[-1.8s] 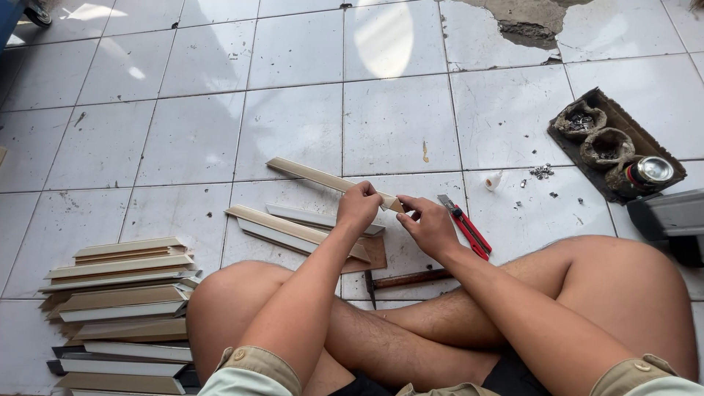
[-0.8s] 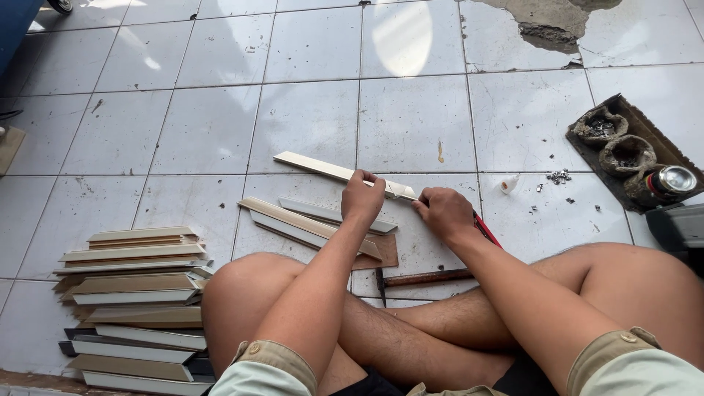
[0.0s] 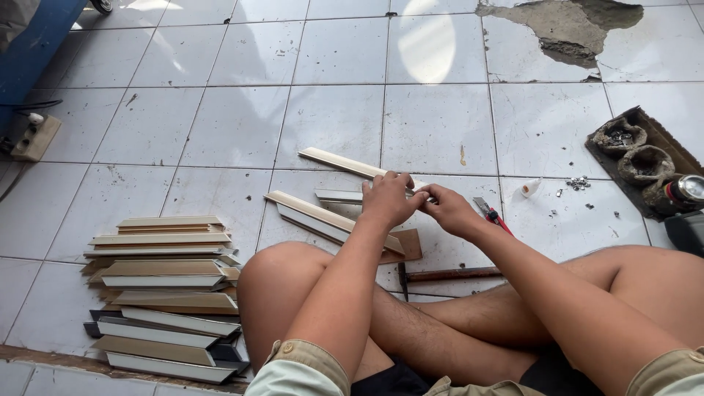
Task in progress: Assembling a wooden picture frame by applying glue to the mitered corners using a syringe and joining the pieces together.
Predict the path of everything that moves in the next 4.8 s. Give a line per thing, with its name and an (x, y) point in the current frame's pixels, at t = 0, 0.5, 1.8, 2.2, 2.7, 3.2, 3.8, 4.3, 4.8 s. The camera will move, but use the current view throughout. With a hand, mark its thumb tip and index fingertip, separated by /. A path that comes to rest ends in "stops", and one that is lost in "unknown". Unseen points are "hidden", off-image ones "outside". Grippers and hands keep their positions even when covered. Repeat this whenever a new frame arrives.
beige mitered frame strip: (354, 198) (405, 172) (405, 157) (418, 165) (422, 170) (417, 162) (415, 169) (419, 163) (409, 160)
red utility knife: (497, 222) (484, 228) (456, 241) stops
left hand: (421, 195)/(411, 189) (408, 178)/(409, 167) (407, 177)/(404, 153) (418, 187)/(415, 162) (422, 191)/(417, 168) (421, 184)/(416, 161) (412, 177)/(413, 163) (415, 178)/(414, 161) (408, 174)/(403, 157)
right hand: (417, 202)/(420, 198) (484, 216)/(493, 197) (429, 224)/(429, 210) (431, 212)/(434, 203) (437, 202)/(438, 198) (433, 222)/(429, 216) (437, 218)/(429, 212) (426, 226)/(436, 217) (436, 245)/(439, 242)

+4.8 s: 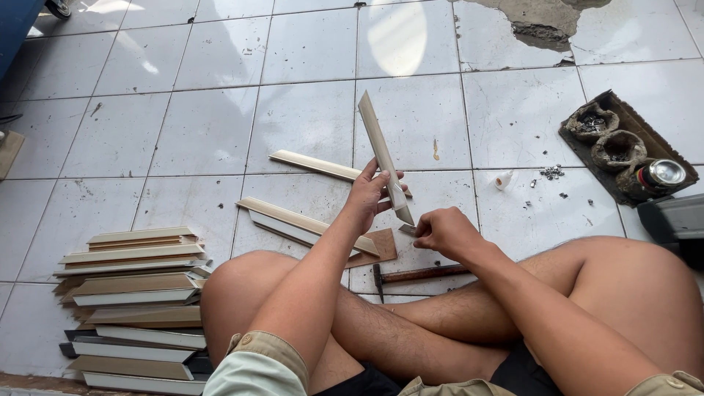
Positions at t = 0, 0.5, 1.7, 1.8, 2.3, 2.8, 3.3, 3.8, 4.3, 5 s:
beige mitered frame strip: (385, 158) (379, 160) (414, 144) (434, 139) (439, 132) (427, 130) stops
left hand: (385, 172)/(381, 155) (378, 170)/(374, 154) (391, 161)/(382, 154) (399, 183)/(393, 161) (409, 192)/(409, 177) stops
right hand: (417, 243)/(420, 239) (420, 225)/(415, 214) (428, 194)/(423, 194) (438, 183)/(436, 183) (436, 179)/(444, 176) (433, 177)/(436, 179) (433, 176)/(437, 190) stops

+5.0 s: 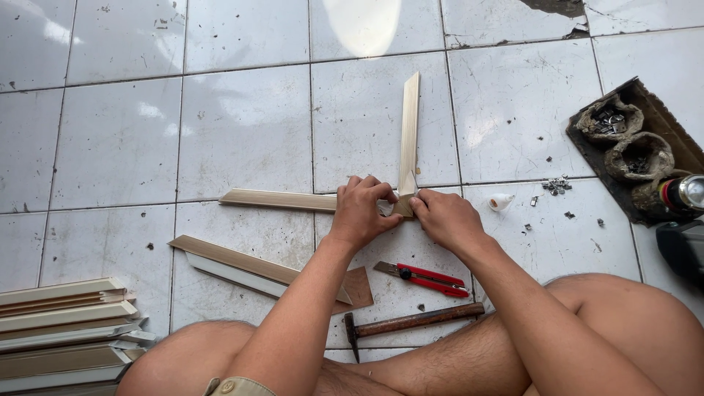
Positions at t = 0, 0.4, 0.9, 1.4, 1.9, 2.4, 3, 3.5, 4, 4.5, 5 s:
beige mitered frame strip: (408, 142) (408, 143) (408, 142) (409, 141) (409, 143) (408, 144) (406, 144) (405, 145) (406, 144) (400, 138) (389, 130)
left hand: (398, 215)/(392, 204) (399, 216)/(391, 203) (398, 214)/(393, 202) (399, 214)/(394, 202) (402, 217)/(394, 200) (399, 220)/(402, 203) (397, 220)/(413, 203) (398, 219)/(413, 204) (399, 219)/(414, 203) (397, 211)/(411, 194) (395, 199)/(404, 182)
right hand: (420, 203)/(422, 217) (419, 202)/(423, 216) (419, 200)/(424, 217) (417, 200)/(424, 215) (417, 201)/(422, 216) (416, 211)/(418, 219) (412, 216)/(415, 225) (418, 215)/(418, 233) (420, 217)/(413, 228) (550, 188)/(543, 176) (493, 209)/(499, 192)

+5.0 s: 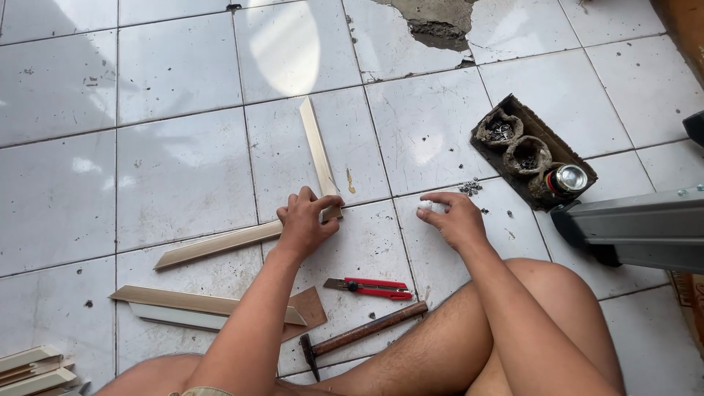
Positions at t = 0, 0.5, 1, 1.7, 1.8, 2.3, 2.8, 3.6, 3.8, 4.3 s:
small white glue bottle: (428, 207) (368, 222) (358, 231) stops
right hand: (419, 215)/(423, 200) (363, 231)/(364, 219) (354, 237)/(360, 227) stops

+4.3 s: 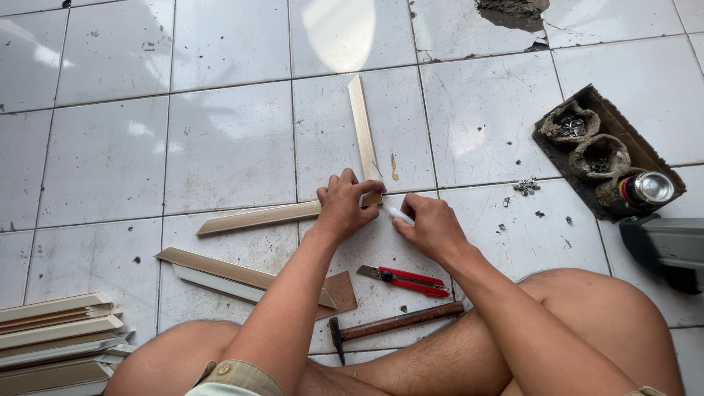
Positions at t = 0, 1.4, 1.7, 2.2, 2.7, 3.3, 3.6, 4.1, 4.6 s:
small white glue bottle: (399, 216) (454, 178) stops
red utility knife: (405, 280) (405, 280) (405, 280) (397, 257) (389, 238) (386, 238) (385, 239) (382, 240) (418, 265)
right hand: (400, 221)/(407, 219) (408, 209)/(412, 205) (410, 212)/(407, 206) (402, 267)/(402, 257) (386, 230)/(395, 238) (383, 230)/(389, 246) (383, 232)/(388, 247) (380, 230)/(387, 244) (415, 266)/(423, 259)

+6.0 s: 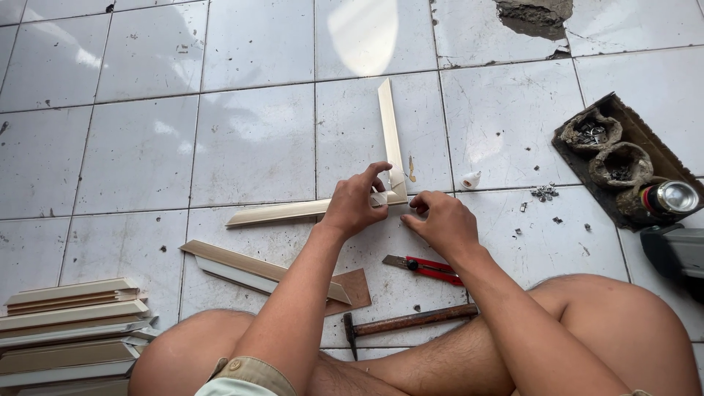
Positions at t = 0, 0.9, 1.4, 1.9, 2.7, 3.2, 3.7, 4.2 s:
beige mitered frame strip: (316, 207) (319, 207) (323, 208) (320, 211) (325, 226) (317, 209) (312, 198) (322, 196)
beige mitered frame strip: (392, 139) (393, 138) (397, 139) (395, 142) (407, 158) (402, 155) (400, 151) (419, 162)
left hand: (382, 210)/(388, 167) (384, 212)/(392, 164) (388, 209)/(395, 164) (386, 213)/(395, 166) (333, 216)/(351, 253) (342, 201)/(350, 207) (337, 190)/(346, 200) (351, 195)/(355, 204)
right hand: (411, 218)/(416, 208) (417, 207)/(418, 203) (427, 200)/(424, 206) (430, 185)/(419, 182) (432, 183)/(412, 191) (419, 180)/(398, 187) (420, 180)/(395, 189) (422, 176)/(398, 184)

